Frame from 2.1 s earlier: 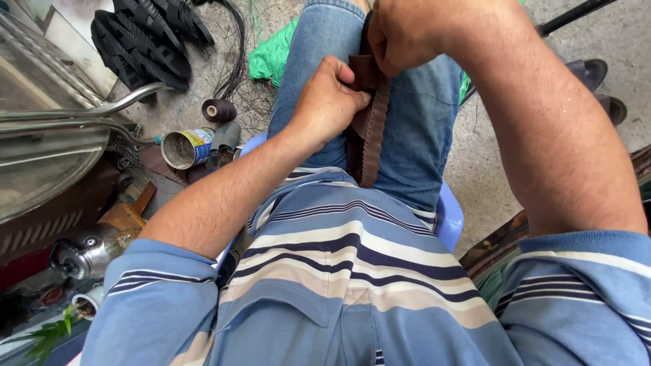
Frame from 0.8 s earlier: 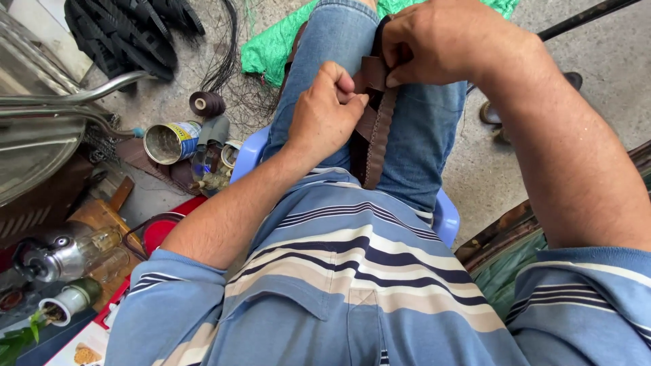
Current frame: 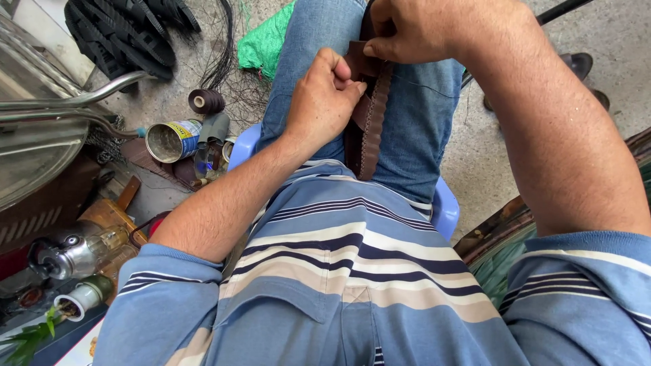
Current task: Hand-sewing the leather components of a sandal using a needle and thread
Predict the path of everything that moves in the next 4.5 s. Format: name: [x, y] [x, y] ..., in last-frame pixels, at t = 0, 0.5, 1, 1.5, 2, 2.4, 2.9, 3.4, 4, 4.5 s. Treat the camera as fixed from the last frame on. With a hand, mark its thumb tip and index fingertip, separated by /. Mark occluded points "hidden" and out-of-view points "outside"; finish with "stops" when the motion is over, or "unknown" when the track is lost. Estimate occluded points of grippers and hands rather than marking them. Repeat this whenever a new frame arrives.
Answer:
brown leather sandal: [372, 100] [368, 101] [370, 95] [367, 89] [367, 94] [370, 78] [365, 81] stops
brass-handled sewing awl: hidden hidden hidden hidden [424, 76] [410, 84] [422, 76] [436, 68] [429, 76] [399, 61]
dark sewing thread: hidden hidden hidden [406, 52] [396, 61] [391, 73] [346, 79] [412, 29] [412, 25] outside
left hand: [361, 85]/[345, 80] [357, 84]/[340, 82] [354, 93]/[344, 90] [355, 86]/[340, 81] [372, 64]/[377, 57] [361, 97]/[365, 91] [333, 91]/[327, 79] [329, 85]/[341, 66] [345, 105]/[352, 89] [323, 60]/[324, 41]
right hand: [368, 52]/[389, 36] [361, 47]/[389, 41] [383, 74]/[391, 67] [456, 80]/[435, 28] [393, 81]/[386, 48] [390, 94]/[402, 85] [495, 61]/[499, 16] [403, 64]/[404, 60] [395, 70]/[394, 61] [428, 82]/[403, 54]

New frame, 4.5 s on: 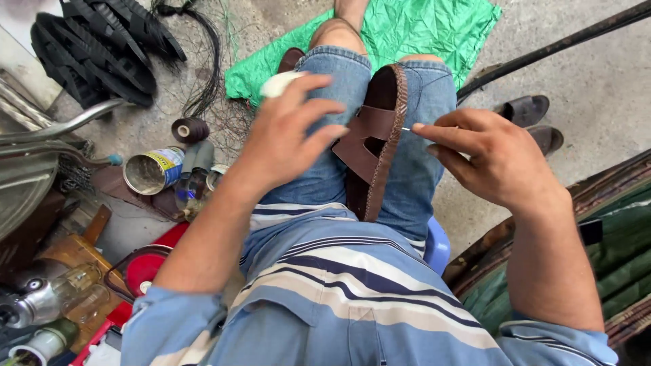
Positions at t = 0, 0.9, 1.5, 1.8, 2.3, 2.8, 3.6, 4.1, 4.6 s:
brass-handled sewing awl: [411, 130] hidden hidden hidden hidden hidden hidden [407, 143] [420, 139]
dark sewing thread: [431, 81] hidden hidden hidden hidden hidden [424, 115] [428, 100] [429, 97]
left hand: [342, 129]/[341, 109] [394, 114]/[391, 114] [332, 162]/[336, 151] [371, 182]/[373, 184] [369, 151]/[355, 134] [380, 143]/[363, 132] [409, 146]/[403, 109] [381, 155]/[383, 148] [361, 159]/[360, 140]
right hand: [436, 149]/[416, 126] [399, 120]/[409, 112] [413, 121]/[402, 125] [410, 120]/[406, 118] [413, 116]/[400, 115] [407, 120]/[405, 120] [461, 130]/[438, 93] [403, 146]/[412, 135] unknown

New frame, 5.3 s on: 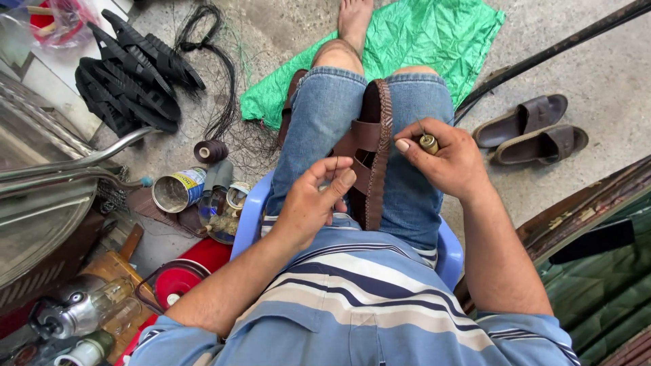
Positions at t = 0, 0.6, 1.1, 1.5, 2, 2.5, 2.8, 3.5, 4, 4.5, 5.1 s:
brown leather sandal: [370, 153] [370, 153] [370, 153] [376, 158] [368, 153] [368, 153] [376, 150] [378, 150] [382, 151] [384, 148] [378, 152]
brass-handled sewing awl: [428, 142] [421, 154] [425, 157] [428, 159] [430, 157] [413, 147] [403, 140] [395, 135] [397, 136] [401, 133] hidden
dark sewing thread: [415, 104] hidden hidden hidden hidden hidden hidden hidden hidden hidden [364, 119]
left hand: [352, 175]/[349, 161] [344, 174]/[346, 166] [359, 125]/[359, 117] [383, 140]/[372, 151] [319, 83]/[320, 71] [245, 108]/[268, 74] [377, 167]/[378, 116] [376, 160]/[383, 107] [381, 163]/[391, 106] [392, 153]/[400, 100] [352, 130]/[357, 117]
right hand: [401, 143]/[401, 138] [393, 146]/[393, 139] [398, 149]/[397, 145] [404, 144]/[401, 142] [404, 147]/[400, 144] [478, 181]/[472, 153] [422, 164]/[406, 136] [416, 151]/[397, 132] [423, 154]/[399, 132] [416, 143]/[407, 135] [404, 146]/[405, 135]

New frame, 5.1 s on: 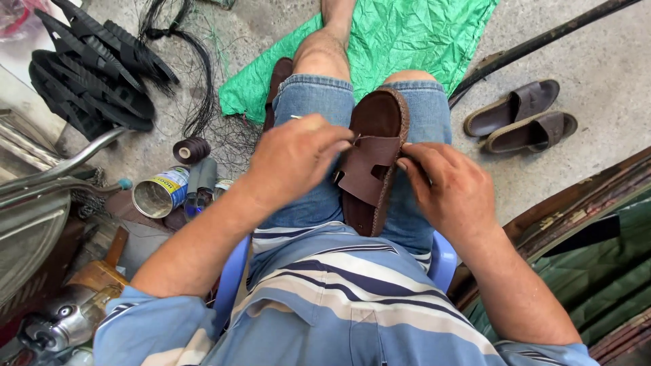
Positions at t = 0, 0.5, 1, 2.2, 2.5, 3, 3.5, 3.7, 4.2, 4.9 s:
brown leather sandal: [374, 163] [380, 167] [381, 167] [375, 178] [372, 175] [378, 187] [378, 172] [380, 171] [378, 182] [364, 167]
brass-handled sewing awl: hidden hidden hidden hidden [447, 150] [443, 179] [597, 186] outside [435, 160] [433, 162]
dark sewing thread: [360, 137] hidden hidden hidden [420, 153] [426, 151] [432, 150] [427, 143] hidden hidden
left hand: [348, 150]/[353, 135] [384, 146]/[397, 138] [380, 155]/[384, 139] [360, 153]/[408, 136] [365, 151]/[406, 132] [394, 166]/[395, 159] [378, 176]/[382, 172] [374, 180]/[381, 174] [334, 160]/[347, 173] [348, 139]/[368, 127]
right hand: [403, 162]/[404, 151] [404, 162]/[404, 150] [401, 162]/[404, 149] [423, 187]/[409, 155] [476, 189]/[457, 150] [417, 182]/[434, 141] [511, 156]/[502, 153] [649, 146]/[641, 145] [408, 154]/[408, 148] [401, 151]/[398, 144]

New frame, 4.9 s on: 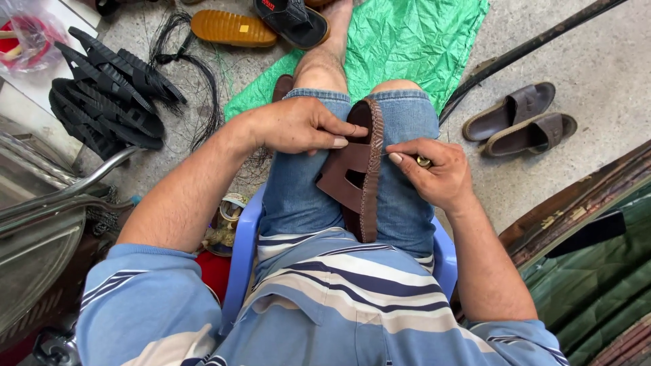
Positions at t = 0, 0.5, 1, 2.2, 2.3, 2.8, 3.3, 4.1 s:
brass-handled sewing awl: [423, 161] [437, 166] [384, 154] hidden hidden [384, 144] stops
left hand: [340, 142]/[359, 130] [304, 127]/[322, 118] [363, 177]/[361, 145] [361, 147]/[370, 142] [375, 152]/[384, 146] [371, 138]/[382, 128] [369, 150]/[392, 135] [361, 138]/[360, 116]
right hand: [392, 151]/[389, 145] [410, 163]/[406, 149] [414, 174]/[388, 151] [393, 168]/[391, 153] [395, 170]/[391, 153] [393, 168]/[392, 150] [392, 169]/[390, 150] [388, 164]/[391, 150]

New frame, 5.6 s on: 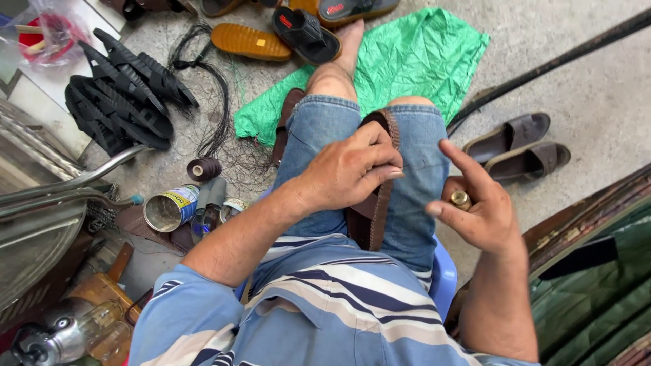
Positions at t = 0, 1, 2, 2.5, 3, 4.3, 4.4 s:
brown leather sandal: [376, 188] [375, 176] [371, 173] [369, 172] [375, 173] stops
brass-handled sewing awl: [460, 198] hidden [432, 170] [467, 169] [394, 158] [395, 151] [398, 152]
left hand: [399, 172]/[400, 167] [359, 168]/[375, 144] [369, 136]/[380, 131] [274, 97]/[258, 90] [374, 186]/[383, 129] [342, 159]/[345, 153] [333, 167]/[334, 162]

